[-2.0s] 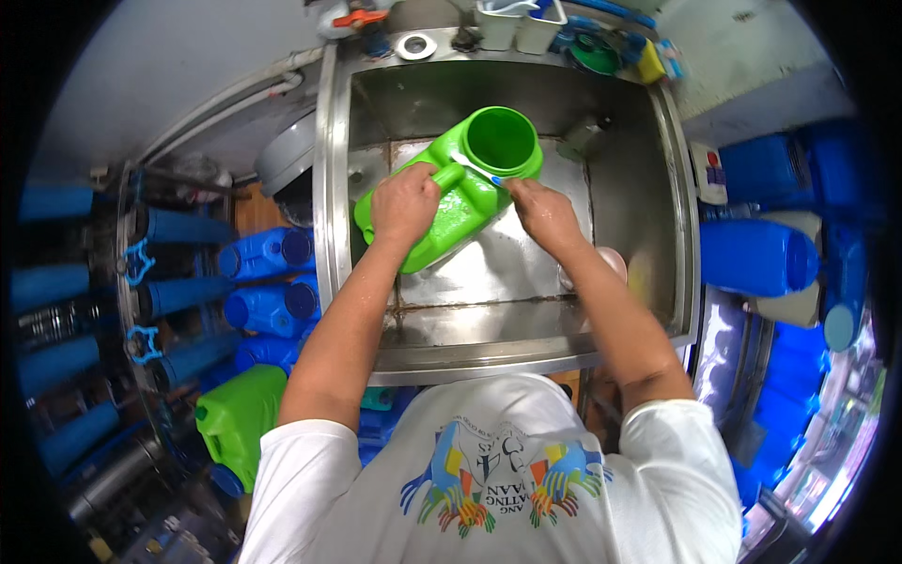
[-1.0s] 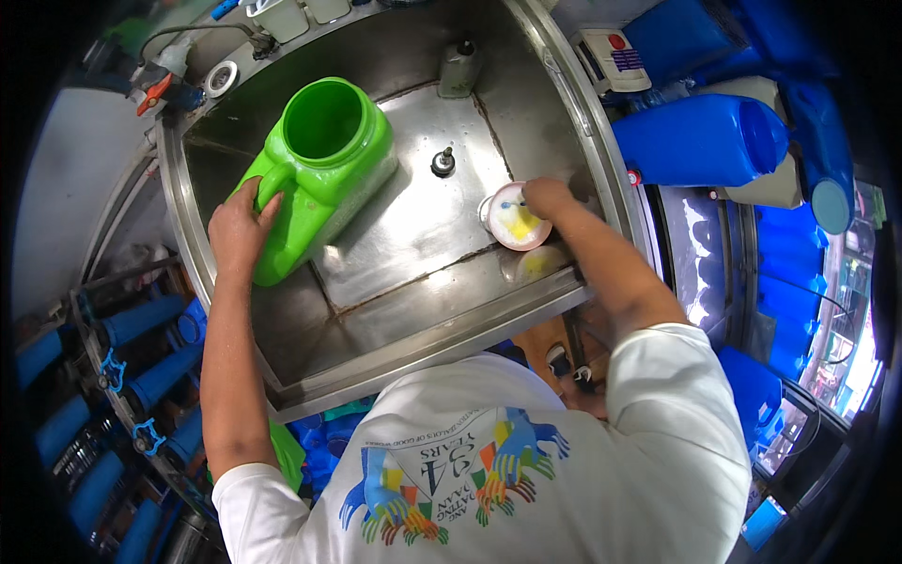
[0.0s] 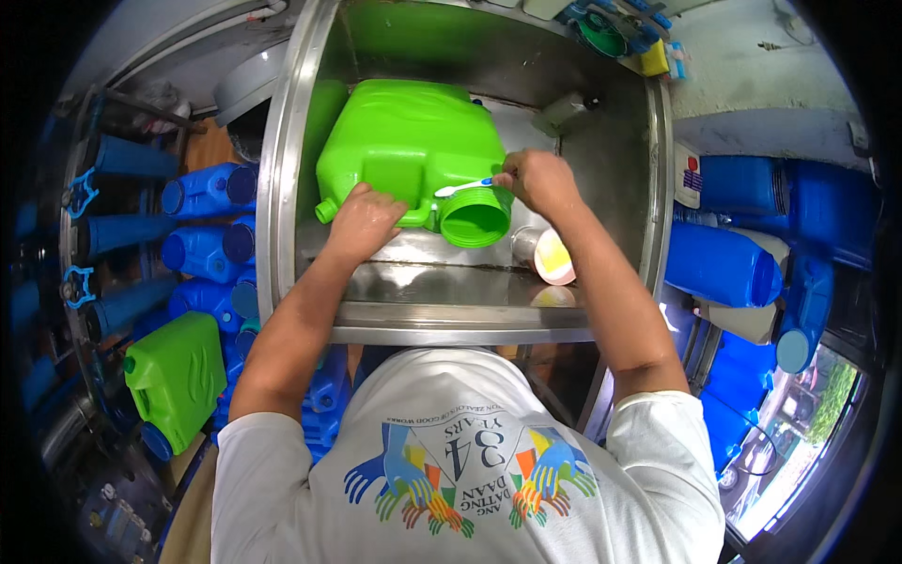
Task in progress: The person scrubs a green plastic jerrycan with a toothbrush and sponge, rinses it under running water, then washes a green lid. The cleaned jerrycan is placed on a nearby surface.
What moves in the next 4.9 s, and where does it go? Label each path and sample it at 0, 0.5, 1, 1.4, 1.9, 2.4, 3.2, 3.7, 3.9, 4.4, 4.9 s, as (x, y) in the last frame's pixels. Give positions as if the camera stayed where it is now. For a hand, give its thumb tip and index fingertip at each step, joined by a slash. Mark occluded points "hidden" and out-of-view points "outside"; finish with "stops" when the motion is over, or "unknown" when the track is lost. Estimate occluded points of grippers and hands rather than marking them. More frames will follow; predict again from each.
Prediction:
green plastic jerrycan: (411, 155) (396, 148) (408, 146) (445, 152) (446, 163) (437, 133) (442, 122) (436, 119) (439, 111) stops
blue and white toothbrush: (474, 185) (469, 176) (464, 167) (546, 217) (501, 147) (513, 222) (542, 202) (495, 241) (493, 202) (516, 194) (488, 188)
left hand: (397, 230)/(402, 210) (403, 221)/(409, 202) (401, 220)/(406, 199) (448, 183)/(433, 162) (459, 173)/(443, 164) (451, 119)/(441, 125) (454, 104)/(454, 118) (454, 91)/(459, 103) (459, 85)/(460, 97) (457, 86)/(464, 98) (455, 94)/(450, 112)
right hand: (517, 176)/(530, 169) (454, 158)/(460, 157) (490, 151)/(500, 145) (547, 200)/(544, 207) (526, 159)/(538, 162) (538, 225)/(543, 224) (561, 212)/(564, 213) (497, 211)/(487, 217) (496, 197)/(483, 201) (514, 210)/(513, 215) (514, 199)/(515, 197)

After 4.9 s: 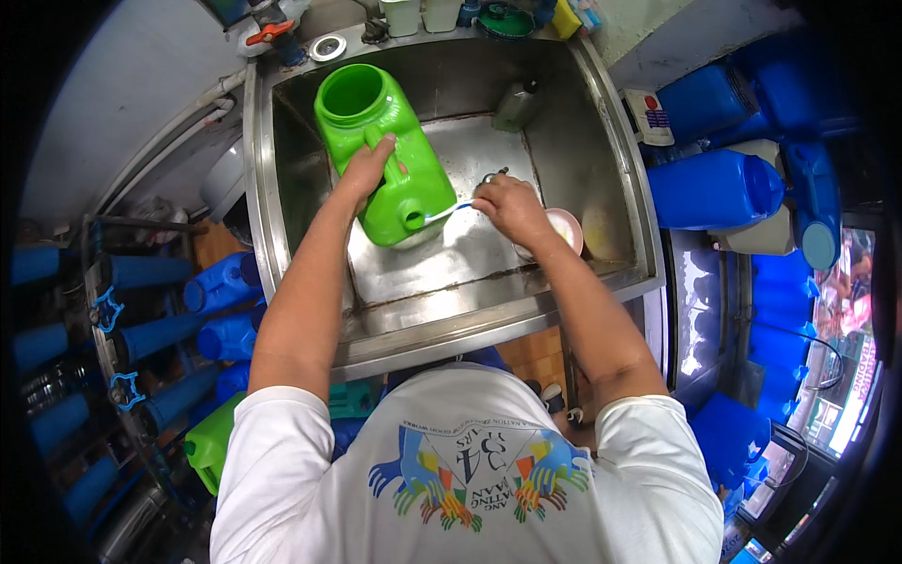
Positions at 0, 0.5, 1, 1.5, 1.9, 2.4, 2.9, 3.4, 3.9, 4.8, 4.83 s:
green plastic jerrycan: (383, 158) (413, 195) (408, 196) (409, 195) (409, 196) (416, 193) (422, 197) (444, 178) (446, 201) (429, 207) (428, 208)
blue and white toothbrush: (455, 209) (448, 213) (473, 227) (409, 232) (438, 171) (490, 178) (483, 187) (562, 211) (562, 225) (524, 156) (524, 156)
yellow sponge: (553, 243) (553, 243) (553, 243) (553, 243) (553, 243) (553, 243) (553, 243) (553, 243) (553, 243) (538, 258) (537, 257)
left hand: (393, 137)/(399, 154) (410, 191)/(396, 176) (401, 173)/(393, 171) (374, 156)/(377, 149) (404, 185)/(393, 171) (403, 207)/(394, 170) (438, 256)/(454, 235) (357, 141)/(352, 147) (442, 187)/(436, 154) (489, 210)/(479, 195) (489, 209)/(480, 194)
right hand: (482, 209)/(484, 207) (476, 228)/(484, 229) (482, 245)/(487, 245) (441, 230)/(450, 230) (465, 191)/(475, 198) (514, 181)/(519, 181) (507, 195)/(508, 199) (577, 234)/(578, 227) (578, 241)/(577, 242) (540, 259)/(531, 247) (542, 261)/(532, 249)

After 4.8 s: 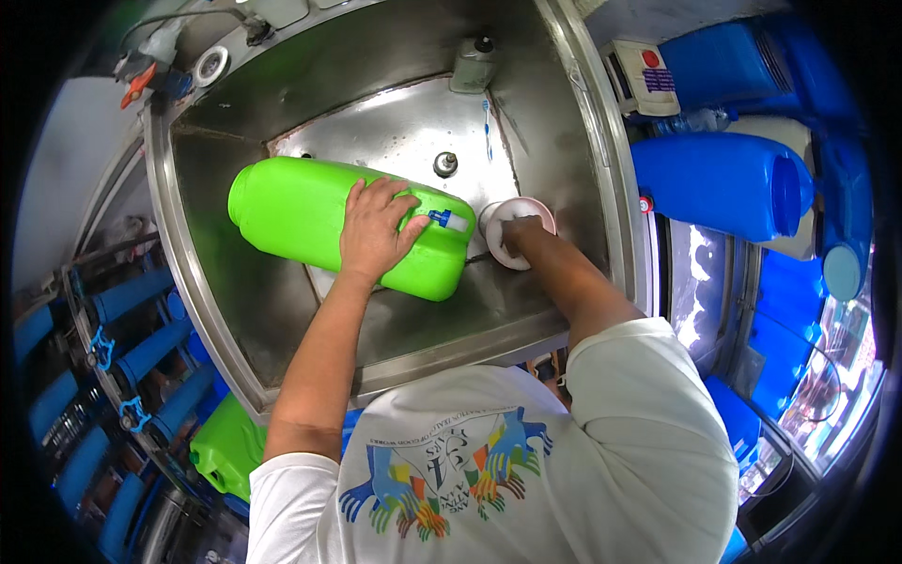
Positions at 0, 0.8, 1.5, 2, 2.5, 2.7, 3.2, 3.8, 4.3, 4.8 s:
yellow sponge: (510, 234) (440, 174) (431, 172) (448, 160) (477, 187) (465, 181) (433, 222) (446, 214) (483, 181) (452, 159)
left hand: (423, 216)/(412, 197) (369, 192)/(353, 169) (370, 194)/(354, 171) (370, 191)/(352, 170) (369, 193)/(350, 170) (369, 192)/(350, 169) (369, 189)/(350, 168) (370, 194)/(350, 173) stops
right hand: (513, 242)/(504, 226) (443, 194)/(435, 177) (442, 190)/(443, 173) (439, 158)/(448, 139) (473, 191)/(476, 178) (465, 189)/(471, 171) (446, 244)/(440, 223) (455, 224)/(448, 216) (496, 193)/(488, 186) (461, 162)/(456, 151)

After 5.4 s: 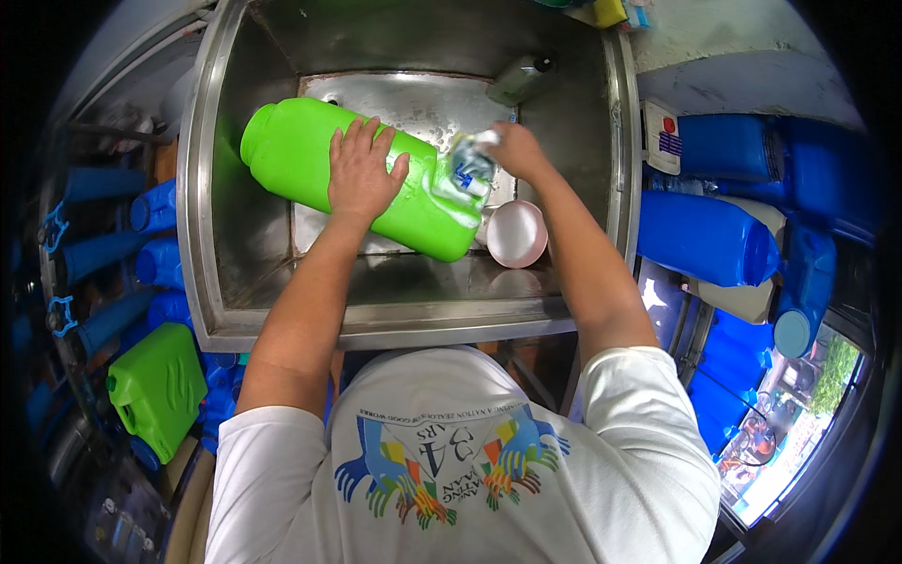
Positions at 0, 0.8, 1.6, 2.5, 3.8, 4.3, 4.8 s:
green plastic jerrycan: (364, 176) (366, 178) (364, 176) (372, 159) (384, 196) (393, 194) (386, 197)
yellow sponge: (475, 152) (490, 195) (486, 190) (428, 198) (478, 172) (380, 194) (307, 134)
left hand: (402, 157)/(389, 128) (404, 159)/(392, 131) (407, 161)/(396, 130) (305, 97)/(276, 82) (289, 140)/(310, 148) (292, 119)/(316, 133) (261, 134)/(307, 152)
right hand: (479, 151)/(486, 138) (488, 199)/(492, 184) (487, 202)/(496, 189) (435, 209)/(432, 166) (463, 179)/(485, 166) (372, 212)/(390, 174) (319, 150)/(330, 133)

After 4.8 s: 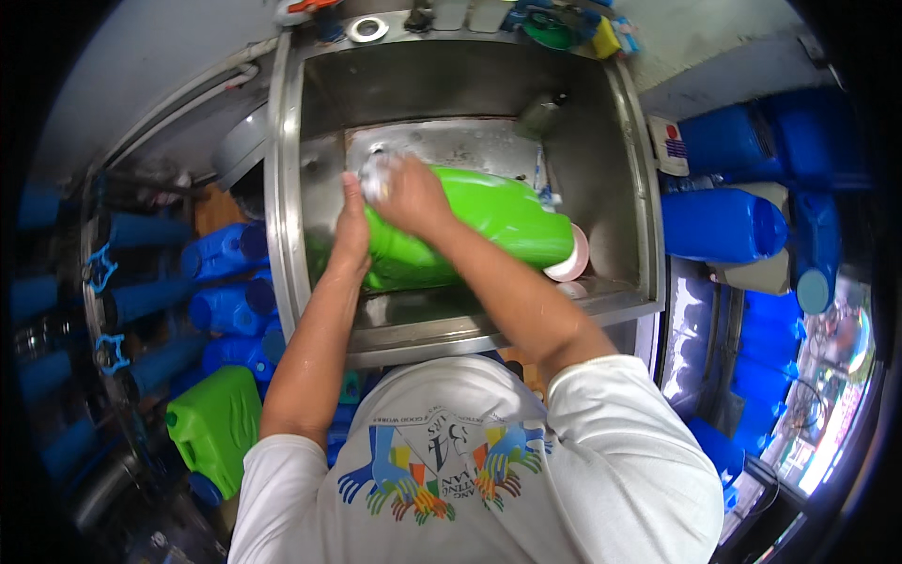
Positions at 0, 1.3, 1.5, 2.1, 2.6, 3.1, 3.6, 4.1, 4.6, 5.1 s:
green plastic jerrycan: (462, 226) (467, 226) (455, 228) (454, 236) (449, 241) (446, 236) (457, 223) (427, 231) (412, 216) (380, 159)
yellow sponge: (378, 178) (377, 149) (523, 202) (525, 196) (522, 186) (550, 198) (552, 223) (474, 167) (409, 227) (458, 140)
left hand: (352, 175)/(385, 192) (358, 165)/(395, 172) (362, 186)/(380, 190) (362, 214)/(378, 213) (383, 224)/(390, 224) (347, 209)/(365, 209) (379, 152)/(395, 169) (458, 117)/(461, 149) (414, 287)/(411, 262) (373, 215)/(364, 208)
right hand: (392, 191)/(397, 176) (379, 164)/(392, 157) (509, 215)/(519, 193) (521, 192)/(536, 189) (500, 184)/(521, 183) (544, 201)/(553, 194) (549, 229)/(543, 228) (470, 183)/(490, 147) (424, 234)/(416, 206) (444, 150)/(446, 143)

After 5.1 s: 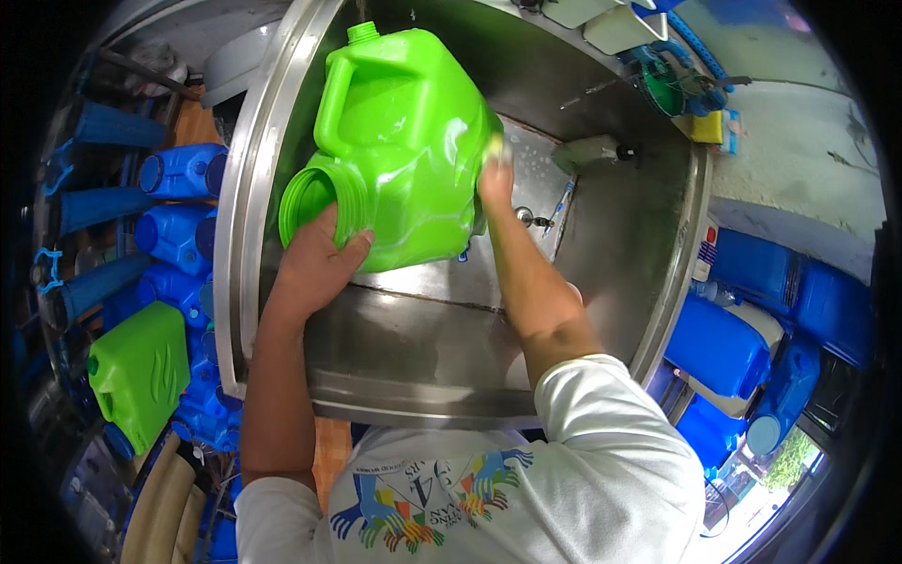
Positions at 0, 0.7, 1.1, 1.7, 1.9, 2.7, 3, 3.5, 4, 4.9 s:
green plastic jerrycan: (400, 152) (383, 154) (393, 156) (384, 162) (410, 186) (455, 236) (456, 236) (465, 231) (471, 231) (465, 270)
yellow sponge: (496, 149) (488, 96) (456, 103) (398, 118) (402, 140) (486, 250) (491, 254) (440, 250) (505, 281) (492, 186)
left hand: (365, 230)/(356, 208) (362, 214)/(348, 203) (368, 216)/(355, 201) (392, 246)/(365, 199) (388, 265)/(364, 221) (412, 211)/(402, 159) (395, 206)/(402, 164) (392, 205)/(405, 161) (394, 203)/(407, 159) (412, 211)/(437, 175)
right hand: (475, 155)/(480, 145) (482, 111)/(486, 102) (493, 207)/(484, 208) (411, 144)/(392, 105) (407, 158)/(403, 136) (477, 276)/(471, 244) (484, 277)/(485, 244) (446, 286)/(436, 256) (513, 307)/(512, 277) (493, 191)/(492, 191)

